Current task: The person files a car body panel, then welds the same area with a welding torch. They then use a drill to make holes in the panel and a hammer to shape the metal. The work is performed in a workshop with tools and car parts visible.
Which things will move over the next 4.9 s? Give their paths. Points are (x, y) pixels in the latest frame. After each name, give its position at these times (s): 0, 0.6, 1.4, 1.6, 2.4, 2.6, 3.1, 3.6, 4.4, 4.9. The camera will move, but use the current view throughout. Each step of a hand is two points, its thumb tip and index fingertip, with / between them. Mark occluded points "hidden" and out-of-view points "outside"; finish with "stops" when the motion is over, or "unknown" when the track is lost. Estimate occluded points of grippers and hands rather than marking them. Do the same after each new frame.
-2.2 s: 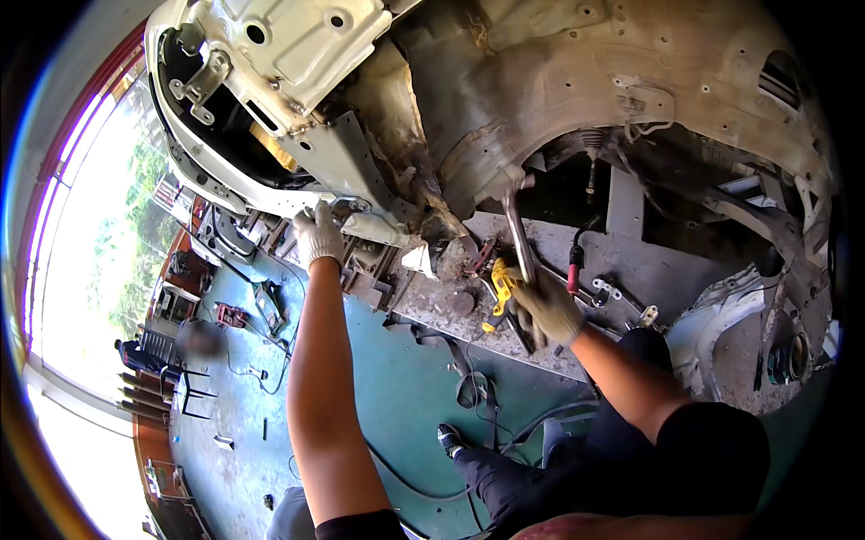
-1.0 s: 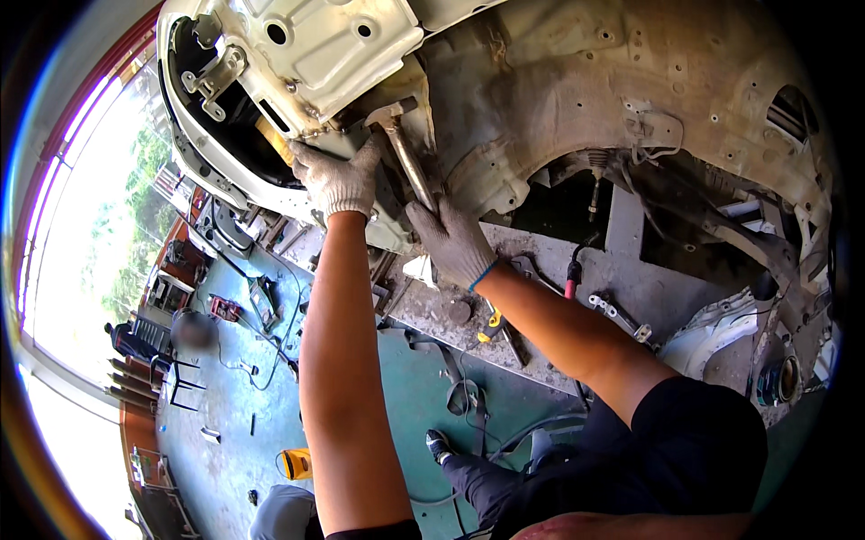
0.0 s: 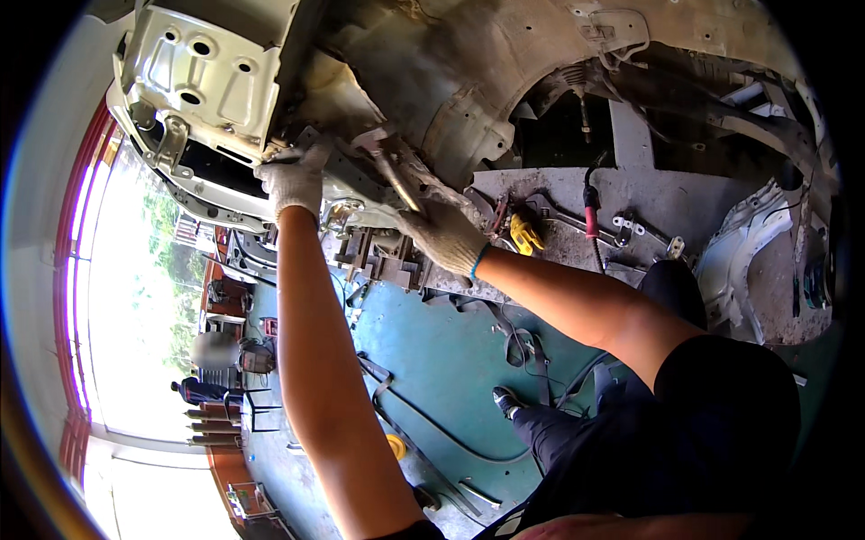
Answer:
metal-handled hammer: (396, 178) (381, 192) (377, 159) (372, 143) (369, 163) (369, 161) (562, 303) (566, 341) (514, 507) (537, 521)
left hand: (327, 138)/(268, 155) (329, 139)/(270, 151) (329, 141)/(262, 164) (333, 142)/(260, 171) (336, 138)/(259, 170) (336, 139)/(257, 171) (318, 138)/(265, 154) (514, 331)/(528, 319) (512, 523)/(505, 523) (532, 539)/outside
right hand: (401, 217)/(415, 226) (389, 222)/(403, 233) (375, 203)/(388, 214) (369, 194)/(383, 205) (382, 198)/(394, 207) (378, 197)/(390, 206) (553, 319)/(563, 325) (574, 349)/(574, 340) (575, 229)/(592, 221) (591, 227)/(604, 222)

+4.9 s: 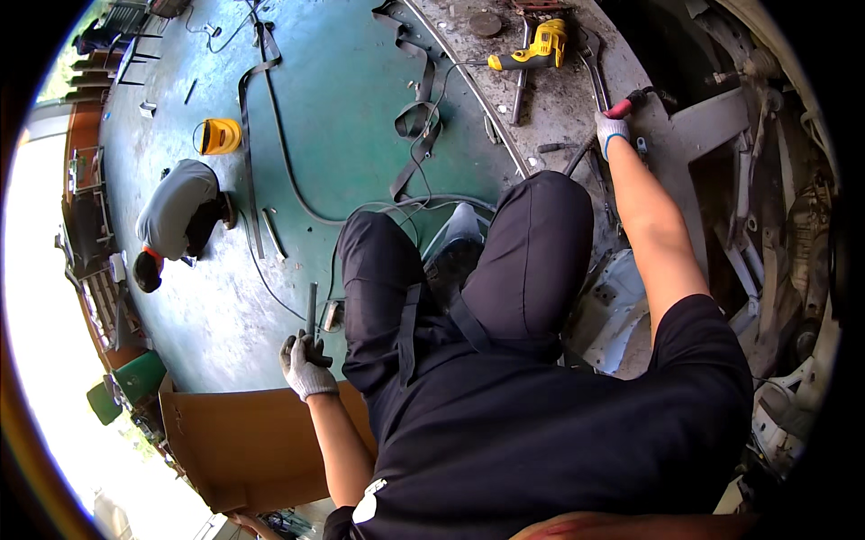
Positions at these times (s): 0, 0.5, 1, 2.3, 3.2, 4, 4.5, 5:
metal-handled hammer: (311, 321) (310, 301) (281, 291) (182, 524) (626, 181) hidden hidden hidden
red-handled welding torch: (623, 107) (654, 115) (678, 214) (579, 300) (737, 405) (803, 334) hidden hidden
left hand: (296, 343)/(289, 338) (293, 310)/(293, 307) (273, 294)/(273, 288) (255, 538)/(249, 510) (542, 366)/(560, 299) unknown
right hand: (594, 112)/(605, 124) (645, 127)/(641, 133) (636, 246)/(636, 248) (568, 259)/(575, 260) (663, 335)/(664, 312) (716, 272)/(719, 218) (774, 142)/(755, 138) (746, 246)/(738, 220)

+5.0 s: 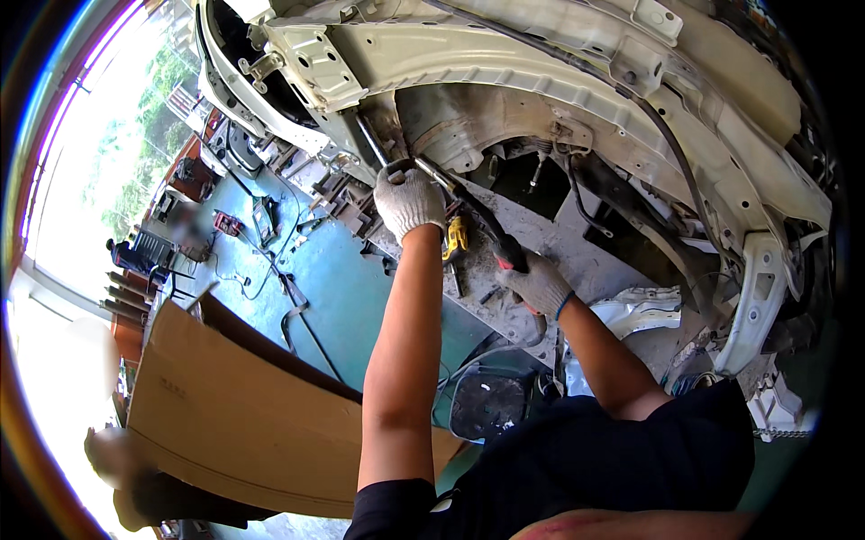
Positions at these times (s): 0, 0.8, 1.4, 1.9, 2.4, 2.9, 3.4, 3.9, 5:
red-handled welding torch: (511, 254) (452, 145) (449, 140) (442, 135) (446, 137) (446, 136) (444, 139) stops
left hand: (406, 172)/(411, 164) (418, 155)/(416, 153) stops
right hand: (502, 275)/(507, 267) (439, 161)/(460, 178) (438, 155)/(461, 172) (434, 147)/(464, 169) (432, 157)/(447, 166) (435, 155)/(458, 169) (433, 162)/(458, 172) (435, 160)/(456, 176) (434, 171)/(454, 179)

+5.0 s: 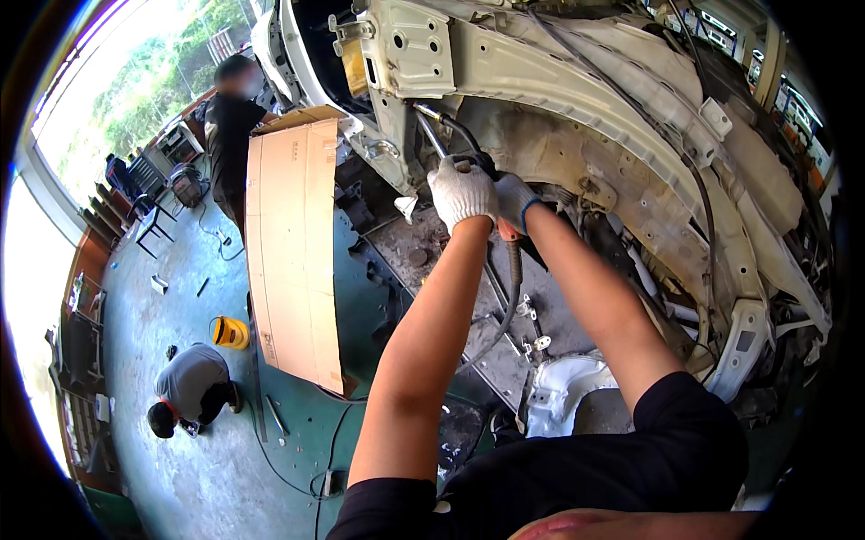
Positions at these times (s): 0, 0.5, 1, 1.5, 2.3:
red-handled welding torch: (487, 166) (486, 166) (483, 168) (484, 169) (502, 184)
right hand: (469, 186)/(482, 200) (471, 185)/(480, 201) (482, 209)/(482, 203) (475, 214)/(474, 198) (487, 199)/(489, 204)

